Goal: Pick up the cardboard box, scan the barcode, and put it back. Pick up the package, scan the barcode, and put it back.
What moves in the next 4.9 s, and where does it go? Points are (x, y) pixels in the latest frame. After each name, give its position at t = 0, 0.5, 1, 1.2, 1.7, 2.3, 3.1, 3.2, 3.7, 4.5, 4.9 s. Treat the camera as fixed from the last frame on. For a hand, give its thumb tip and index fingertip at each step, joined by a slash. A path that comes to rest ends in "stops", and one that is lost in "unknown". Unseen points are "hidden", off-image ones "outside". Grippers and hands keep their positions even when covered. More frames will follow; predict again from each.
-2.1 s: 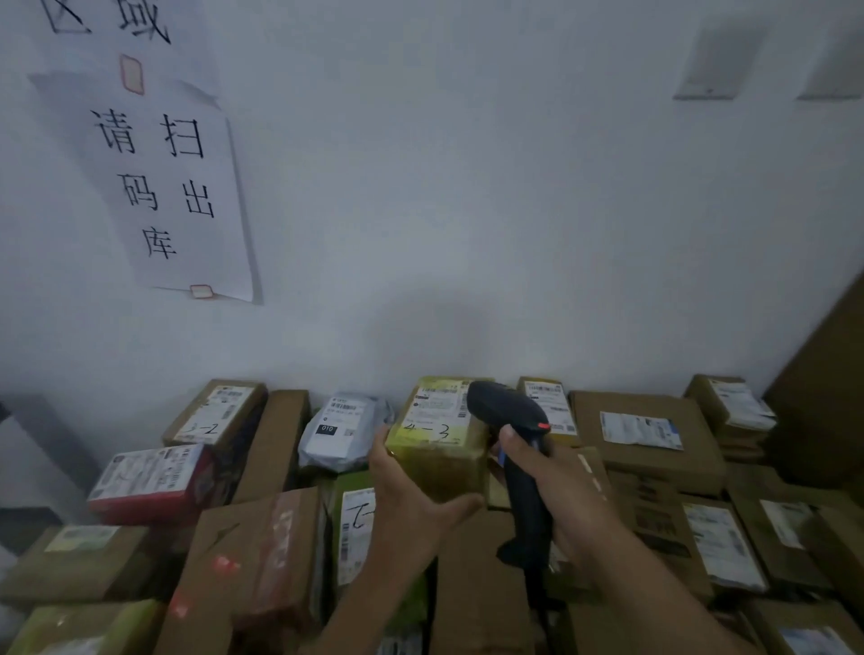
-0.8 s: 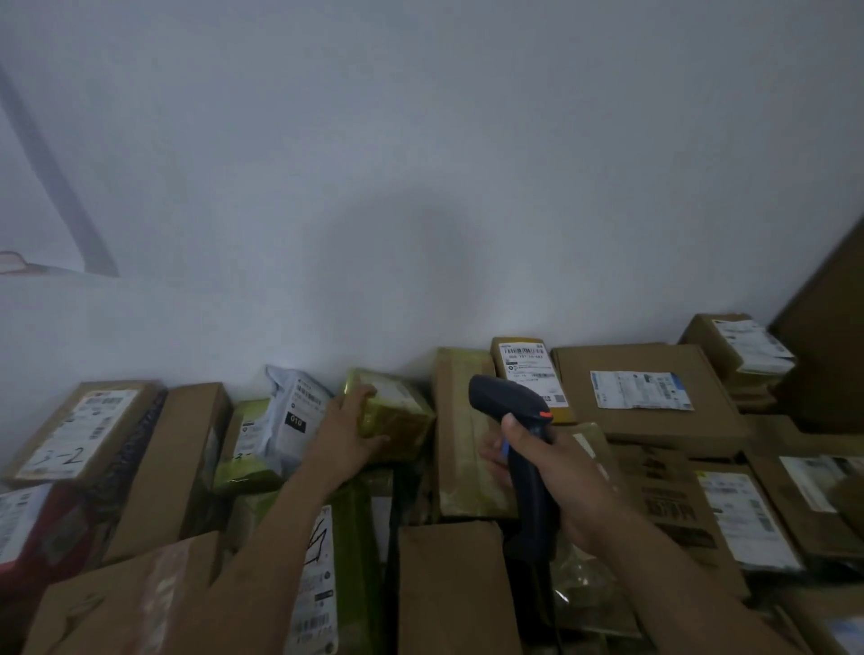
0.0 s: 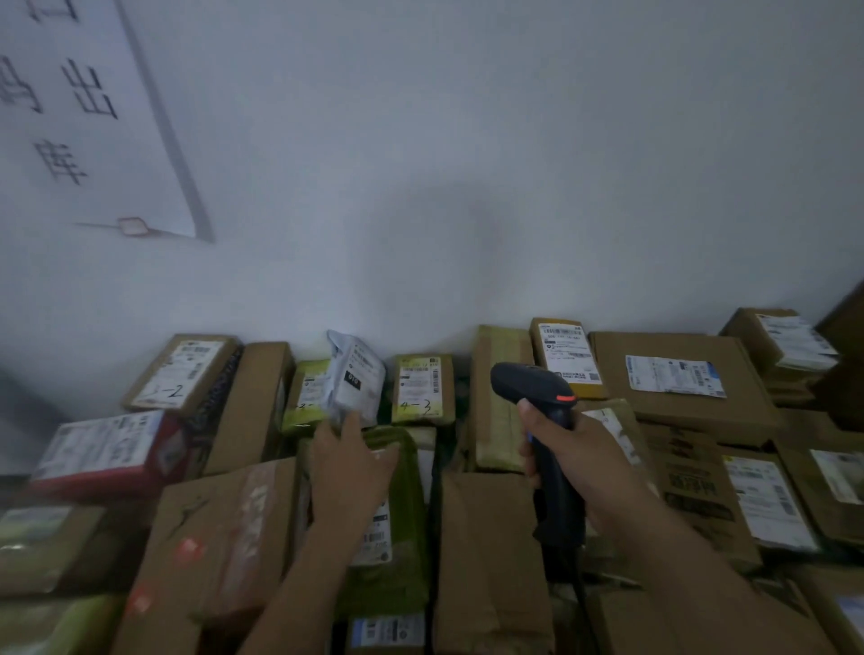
black barcode scanner: (547, 425) (556, 511) outside outside hidden hidden outside outside (714, 531) (506, 485) (510, 481)
green wrapped package: (381, 520) (369, 509) (401, 577) outside outside outside outside outside (484, 528) (536, 494) (524, 504)
tan tape-wrapped box: (424, 452) (424, 452) (424, 452) (424, 452) (424, 452) (424, 452) (424, 452) (424, 452) (424, 452) (424, 452) (398, 469)
left hand: (396, 441)/(353, 409) (430, 518)/(329, 478) (476, 623)/(314, 529) outside outside outside outside outside (439, 502)/(443, 500) (454, 478)/(488, 519) (442, 500)/(365, 449)
right hand: (516, 404)/(520, 435) (518, 494)/(527, 530) outside unknown

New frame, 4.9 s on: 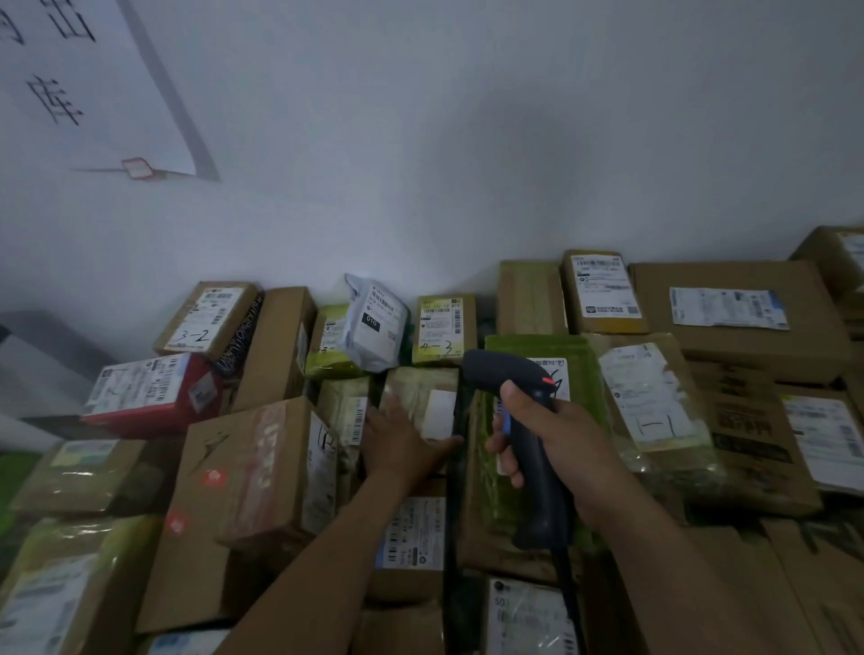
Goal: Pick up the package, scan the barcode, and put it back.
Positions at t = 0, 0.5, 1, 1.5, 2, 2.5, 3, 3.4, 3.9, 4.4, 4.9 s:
black barcode scanner: (524, 416) (535, 422) (596, 628) outside outside outside (574, 410) (580, 418) (645, 437) (575, 445) (536, 464)
green wrapped package: (537, 425) (537, 425) (537, 425) (537, 425) (537, 425) (537, 425) (537, 425) (537, 425) (537, 425) (481, 434) (415, 375)
tan tape-wrapped box: (419, 409) (417, 389) (365, 463) (225, 604) (267, 583) (498, 439) (404, 398) (418, 401) (398, 441) (398, 441) hidden
left hand: (462, 438)/(385, 390) (446, 422)/(366, 373) (343, 460)/(347, 375) (214, 599)/(268, 413) (291, 520)/(299, 401) (526, 406)/(436, 330) (457, 415)/(389, 370) (471, 431)/(412, 390) (439, 407)/(448, 401) (462, 449)/(427, 402) (380, 397)/(367, 370)
right hand: (503, 385)/(492, 428) (509, 388)/(498, 430) (526, 633)/outside outside outside outside/(747, 482) (542, 371)/(535, 406) (551, 397)/(543, 416) (608, 410)/(601, 432) (538, 421)/(539, 437) (501, 447)/(513, 484)

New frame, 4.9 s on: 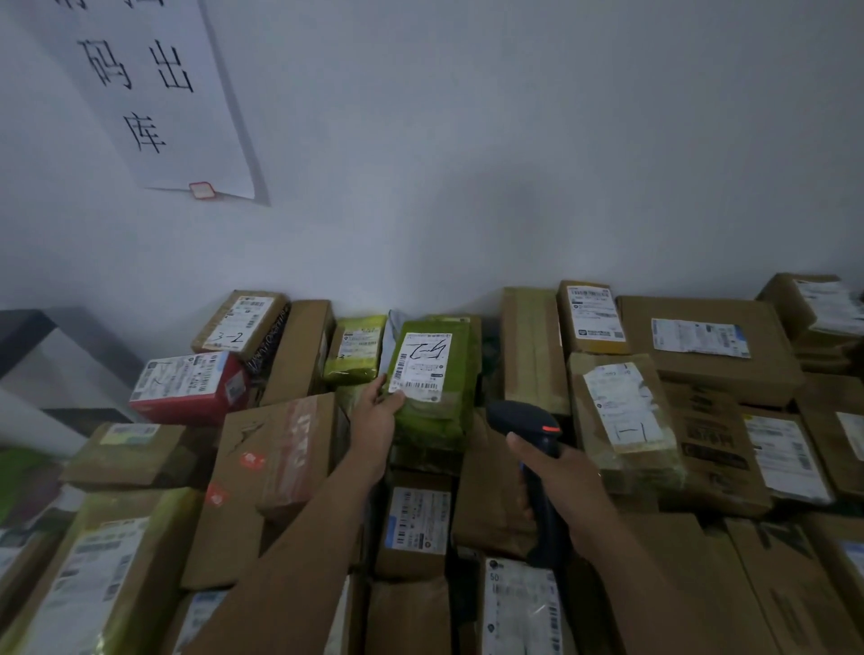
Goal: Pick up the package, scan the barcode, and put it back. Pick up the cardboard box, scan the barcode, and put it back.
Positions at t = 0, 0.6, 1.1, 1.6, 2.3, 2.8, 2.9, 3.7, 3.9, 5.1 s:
black barcode scanner: (535, 452) (513, 459) (527, 481) (533, 504) outside outside outside outside outside (571, 515)
green wrapped package: (432, 378) (442, 389) (422, 397) stops
small cardboard box with blue-marked label: (416, 524) (416, 524) (419, 514) (406, 480) outside outside outside outside (341, 635) (523, 517)
taped cardboard box marked 4-3: hidden hidden hidden hidden outside outside outside outside outside (413, 528)
left hand: (399, 397)/(387, 374) (420, 412)/(405, 389) (458, 539)/(382, 506) (439, 521)/(365, 457) outside/(316, 559) outside/(174, 564) outside/(168, 570) (239, 625)/(200, 576) (319, 575)/(294, 543) (467, 563)/(378, 518)
right hand: (506, 438)/(515, 469) (487, 445)/(496, 478) (496, 470)/(512, 506) (496, 502)/(508, 531) outside outside outside outside outside (534, 507)/(536, 520)

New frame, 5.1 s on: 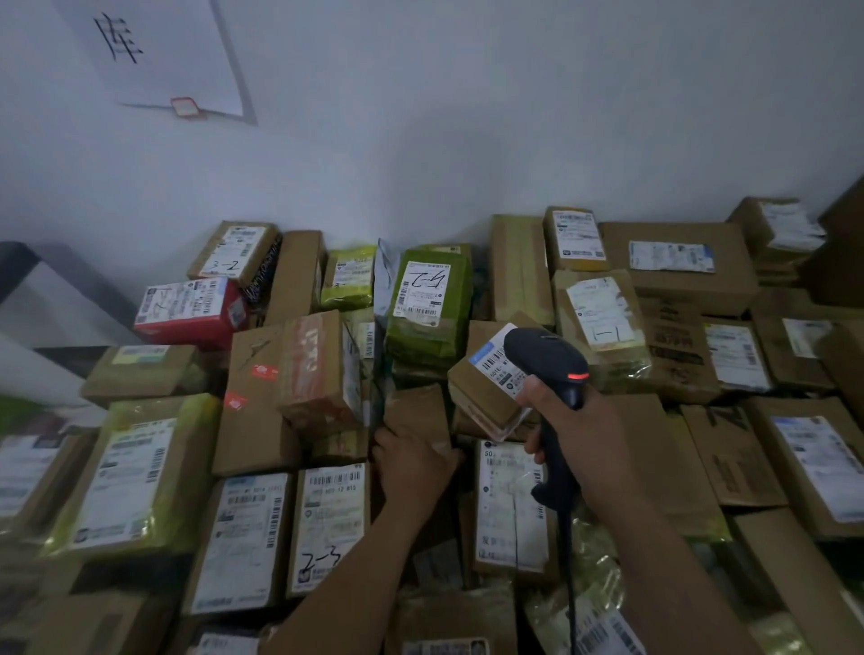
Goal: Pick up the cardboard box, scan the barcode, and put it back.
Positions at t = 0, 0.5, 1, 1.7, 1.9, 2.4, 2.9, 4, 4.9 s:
black barcode scanner: (555, 385) (520, 429) (507, 504) (508, 531) (514, 527) (517, 514) (500, 527) (440, 582) (544, 418)
taped cardboard box marked 4-3: (416, 421) (375, 394) (356, 486) (330, 538) (347, 517) (322, 497) (274, 438) (233, 437) (362, 408)
left hand: (463, 449)/(383, 419) (400, 416)/(312, 373) (359, 524)/(326, 441) (274, 587)/(287, 504) (311, 619)/(297, 459) (296, 593)/(292, 446) (240, 501)/(196, 434) (228, 499)/(202, 448) (352, 425)/(314, 378)
right hand: (524, 380)/(526, 393) (482, 421)/(485, 419) (469, 506)/(465, 472) (459, 544)/(457, 486) (473, 530)/(460, 480) (477, 519)/(463, 471) (446, 528)/(461, 523) (389, 587)/(396, 559) (507, 406)/(505, 420)

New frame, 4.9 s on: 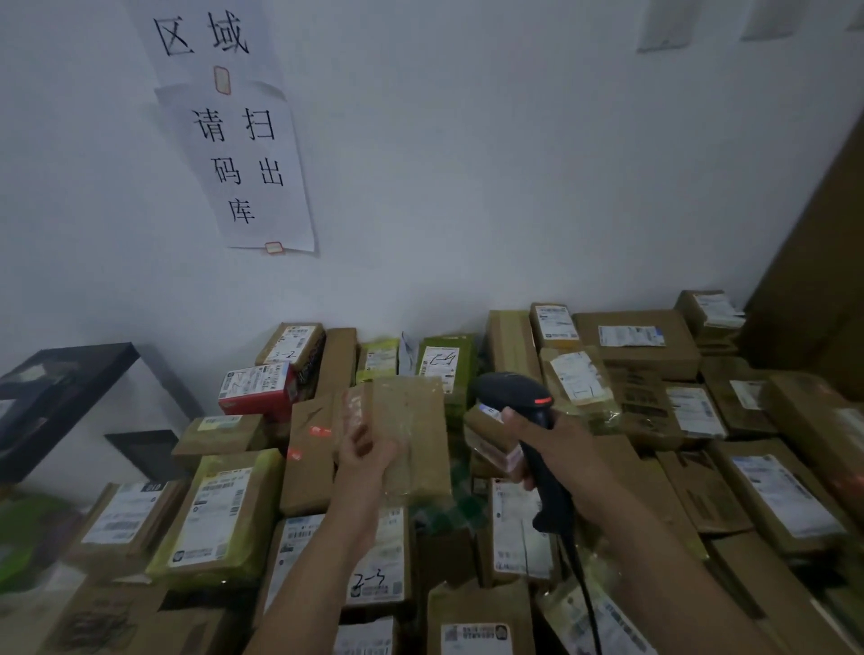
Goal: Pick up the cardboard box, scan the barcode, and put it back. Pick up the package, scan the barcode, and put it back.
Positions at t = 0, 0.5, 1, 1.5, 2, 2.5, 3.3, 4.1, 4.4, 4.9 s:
black barcode scanner: (527, 423) (558, 433) (554, 438) (551, 441) (576, 440) (563, 454) (535, 569) outside outside outside
small cardboard box with blue-marked label: (494, 432) (494, 432) (494, 432) (494, 432) (494, 432) (430, 438) (438, 452) stops
taped cardboard box marked 4-3: (404, 438) (429, 446) (430, 458) (432, 467) (439, 502) stops
flat brown package with yellowish tape: (479, 621) (479, 621) (479, 621) (479, 621) (479, 621) (479, 621) outside outside outside outside
left hand: (401, 441)/(371, 417) (455, 458)/(407, 411) (461, 463)/(421, 439) (471, 499)/(427, 450) (485, 422)/(451, 395) (453, 473)/(403, 438) (464, 598)/(439, 551) outside/(454, 635) outside outside
right hand: (502, 413)/(503, 430) (537, 421)/(539, 438) (532, 428)/(534, 443) (528, 430)/(528, 449) (554, 426)/(552, 456) (534, 441)/(537, 464) (506, 561)/(517, 589) outside outside outside

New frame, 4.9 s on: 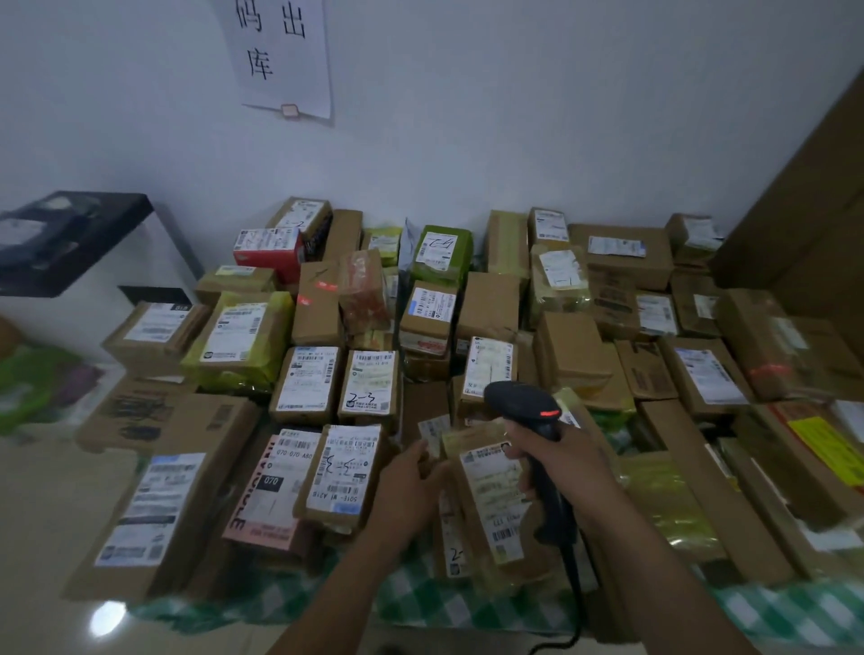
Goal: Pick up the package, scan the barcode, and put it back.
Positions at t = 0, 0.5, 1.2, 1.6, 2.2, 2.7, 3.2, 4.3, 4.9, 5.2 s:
black barcode scanner: (535, 431) (484, 408) (492, 406) (494, 404) (494, 405) (489, 403) (496, 397) (485, 391) (507, 404) (505, 403)
long flat cardboard box: (427, 416) (427, 416) (430, 430) (429, 449) (429, 453) (426, 419) (403, 338) (397, 349) (420, 399) (426, 411)
flat brown package with yellowish tape: (499, 504) (483, 480) stops
left hand: (453, 459)/(453, 451) (408, 418)/(404, 382) (431, 412)/(428, 390) (423, 408)/(427, 406) (431, 420)/(439, 401) (431, 392)/(436, 383) (364, 324)/(356, 315) (360, 333)/(353, 320) (417, 365)/(430, 352) (439, 373)/(447, 376)
right hand: (506, 426)/(509, 442) (465, 390)/(464, 412) (478, 383)/(471, 411) (482, 384)/(473, 411) (482, 384)/(473, 410) (477, 383)/(470, 411) (476, 384)/(479, 409) (462, 387)/(472, 412) (492, 385)/(487, 413) (492, 385)/(487, 414)

